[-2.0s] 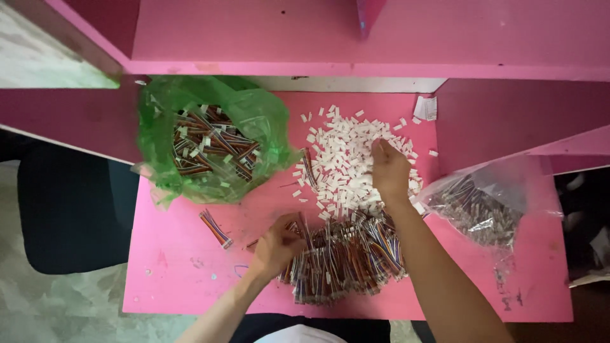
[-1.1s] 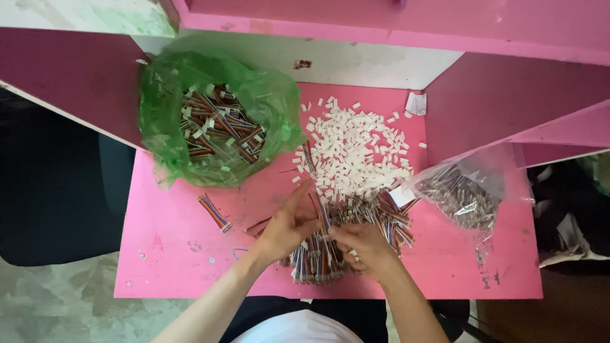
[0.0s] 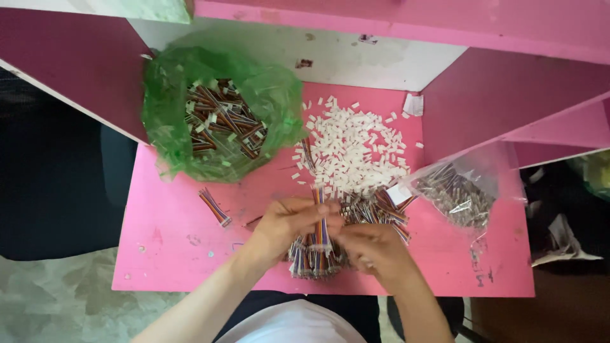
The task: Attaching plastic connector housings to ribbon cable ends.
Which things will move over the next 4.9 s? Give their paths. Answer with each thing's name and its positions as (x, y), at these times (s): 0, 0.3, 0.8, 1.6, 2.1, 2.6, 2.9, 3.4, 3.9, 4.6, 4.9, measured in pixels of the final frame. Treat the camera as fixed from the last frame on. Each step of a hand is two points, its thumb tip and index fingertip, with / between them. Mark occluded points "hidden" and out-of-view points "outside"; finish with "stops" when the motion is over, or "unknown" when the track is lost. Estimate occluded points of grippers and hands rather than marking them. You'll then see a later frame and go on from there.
handful of white connector housings: (367, 262) (363, 249) (358, 231) (357, 239) (355, 243) (360, 243) (360, 242) (358, 235) (356, 233) (350, 230) (343, 230)
multicolored ribbon cable: (320, 219) (325, 254) (313, 228) (322, 238) (313, 247) (311, 247) (310, 245) (312, 237) (312, 230) (310, 230) (305, 229)
left hand: (320, 208)/(334, 210) (335, 245)/(342, 254) (318, 219)/(329, 223) (321, 241)/(330, 247) (315, 247)/(317, 256) (313, 244)/(314, 254) (312, 242)/(313, 252) (313, 239)/(309, 248) (305, 229)/(308, 242) (304, 234)/(306, 242) (304, 229)/(299, 239)
right hand: (345, 239)/(340, 246) (345, 220)/(331, 226) (362, 202)/(335, 197) (340, 233)/(330, 225) (339, 239)/(332, 237) (340, 241)/(331, 232) (339, 240)/(330, 233) (336, 238)/(330, 232) (333, 233)/(328, 226) (329, 230)/(324, 222) (320, 231)/(317, 225)

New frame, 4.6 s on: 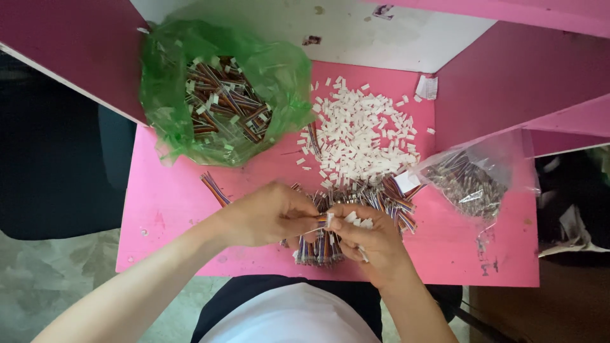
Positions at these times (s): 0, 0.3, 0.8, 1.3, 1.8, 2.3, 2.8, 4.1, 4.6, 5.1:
handful of white connector housings: (359, 223) (353, 222) (356, 220) (358, 224) (363, 224) (359, 218) (349, 221) (348, 240) (360, 208) (358, 228)
multicolored ribbon cable: (318, 222) (314, 221) (320, 214) (322, 215) (329, 198) (305, 184) (264, 169) stops
multicolored ribbon cable: (215, 190) (215, 190) (215, 190) (215, 190) (215, 190) (215, 190) (217, 189) (317, 207) (318, 216) (329, 203)
left hand: (313, 228)/(315, 236) (313, 223)/(308, 232) (316, 215)/(309, 222) (317, 214)/(311, 216) (316, 207)/(318, 203) (303, 190)/(303, 188) (231, 205)/(213, 203) (306, 170)/(320, 171) (331, 208)/(329, 216) (329, 202)/(335, 206)
right hand: (338, 222)/(333, 214) (329, 223)/(326, 217) (332, 217)/(328, 211) (333, 218)/(329, 214) (342, 208)/(338, 199) (341, 203)/(340, 198) (351, 188)/(329, 201) (322, 228)/(317, 231) (328, 201)/(323, 194) (341, 195)/(334, 199)

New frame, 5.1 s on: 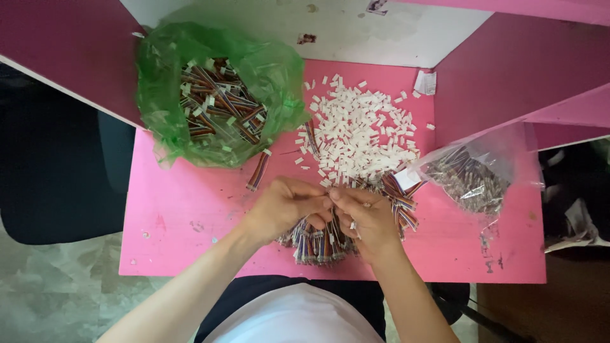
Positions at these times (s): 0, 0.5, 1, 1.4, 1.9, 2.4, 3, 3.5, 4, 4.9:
handful of white connector housings: (356, 226) (357, 221) (358, 236) (359, 234) (369, 238) (371, 240) (369, 239) (365, 237) (356, 225) (358, 229)
multicolored ribbon cable: (322, 202) (322, 204) (324, 209) (325, 216) (318, 223) (304, 226) (303, 223) (315, 213) (319, 217) (314, 216)
left hand: (325, 200)/(331, 204) (322, 205)/(331, 209) (326, 215)/(334, 219) (325, 223)/(333, 230) (320, 226)/(321, 235) (319, 225)/(320, 233) (319, 221)/(317, 231) (319, 224)/(313, 233) (323, 213)/(311, 227) (310, 215)/(311, 228)
right hand: (337, 193)/(330, 197) (349, 199)/(338, 192) (343, 214)/(327, 202) (347, 209)/(343, 206) (347, 216)/(336, 213) (347, 223)/(337, 214) (343, 221)/(336, 212) (340, 219)/(335, 212) (335, 215)/(332, 209) (335, 218)/(330, 209)

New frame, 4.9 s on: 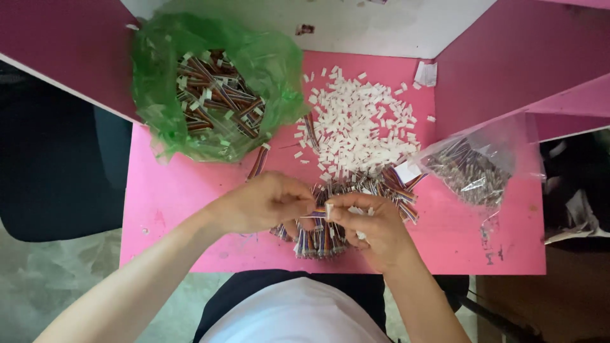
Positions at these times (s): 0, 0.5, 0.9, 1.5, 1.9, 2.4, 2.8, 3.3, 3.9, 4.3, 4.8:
handful of white connector housings: (359, 224) (360, 220) (354, 219) (360, 229) (361, 231) (366, 232) (365, 233) (366, 231) (362, 229) (348, 211) (364, 224)
multicolored ribbon cable: (315, 212) (318, 213) (321, 210) (327, 203) (326, 204) (328, 205) (327, 206) (328, 206) (320, 203) (309, 194) (237, 167)
left hand: (311, 210)/(312, 224) (310, 209)/(311, 208) (310, 210)/(309, 212) (317, 208)/(319, 202) (311, 210)/(312, 203) (314, 217)/(316, 203) (315, 217)/(316, 204) (313, 218)/(319, 199) (321, 211)/(319, 196) (313, 197)/(308, 196) (317, 228)/(297, 220)
right hand: (337, 213)/(332, 204) (336, 215)/(332, 208) (331, 216)/(326, 209) (341, 203)/(334, 199) (340, 206)/(334, 199) (346, 206)/(339, 200) (343, 206)/(335, 200) (344, 205)/(338, 200) (341, 207)/(337, 199) (326, 201)/(324, 193) (355, 189)/(342, 200)

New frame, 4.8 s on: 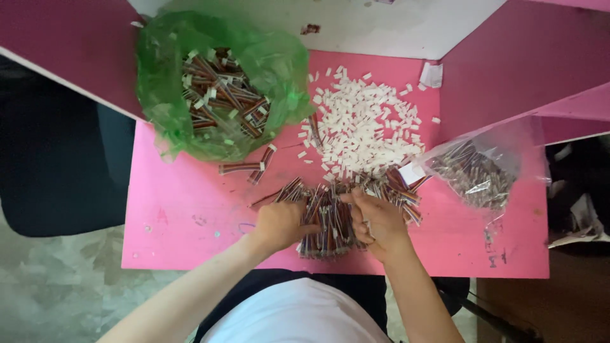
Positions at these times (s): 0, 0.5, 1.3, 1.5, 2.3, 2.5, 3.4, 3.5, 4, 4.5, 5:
handful of white connector housings: (367, 227) (354, 250) (357, 231) (357, 228) (369, 230) (373, 230) (367, 239) (373, 240) (364, 245) (373, 251) (372, 251)
multicolored ribbon cable: hidden (326, 202) (325, 196) (323, 195) (325, 218) (323, 236) (331, 228) (331, 229) (331, 229) (313, 235) (319, 230)
left hand: (319, 230)/(299, 221) (318, 209)/(337, 213) (331, 204)/(342, 201) (320, 185)/(337, 189) (325, 196)/(342, 196) (344, 219)/(355, 227) (334, 230)/(343, 238) (333, 230)/(343, 237) (335, 237)/(343, 244) (322, 236)/(323, 248) (323, 235)/(323, 243)
right hand: (359, 191)/(345, 202) (335, 222)/(330, 230) (325, 230)/(321, 236) (326, 225)/(323, 231) (366, 210)/(349, 207) (350, 197)/(342, 204) (354, 214)/(339, 204) (357, 212)/(348, 204) (350, 219)/(343, 215) (349, 229)/(336, 220) (346, 228)/(337, 218)

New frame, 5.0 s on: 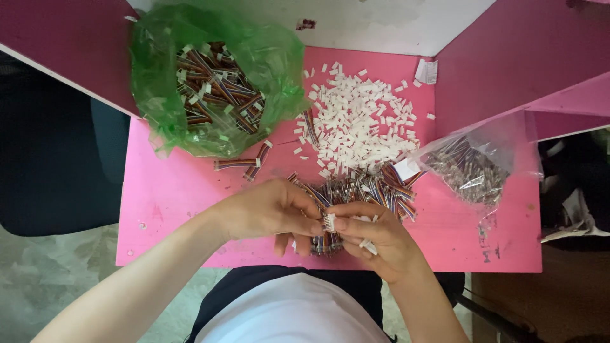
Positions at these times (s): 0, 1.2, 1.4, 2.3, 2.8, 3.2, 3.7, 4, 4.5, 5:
handful of white connector housings: (368, 245) (354, 222) (354, 217) (363, 234) (361, 237) (359, 240) (357, 244) (352, 232) (370, 235) (365, 227)
multicolored ribbon cable: (315, 225) (316, 213) (292, 185) (236, 157) stops
multicolored ribbon cable: hidden hidden hidden hidden hidden (344, 206) (327, 195) (322, 201) (325, 246) (318, 231)
left hand: (319, 229)/(319, 237) (309, 215)/(306, 218) (291, 193)/(295, 191) (329, 218)/(336, 209) (336, 218)/(335, 194) (333, 211)/(332, 208) (331, 217)/(339, 210) (325, 197)/(339, 201) (340, 230)/(353, 232) (329, 214)/(338, 223)
right hand: (342, 223)/(333, 213) (326, 219)/(323, 210) (334, 203)/(332, 194) (345, 207)/(342, 216) (364, 196)/(354, 209) (360, 204)/(350, 218) (337, 214)/(337, 225) (327, 229)/(325, 237) (351, 201)/(334, 207) (371, 198)/(329, 188)

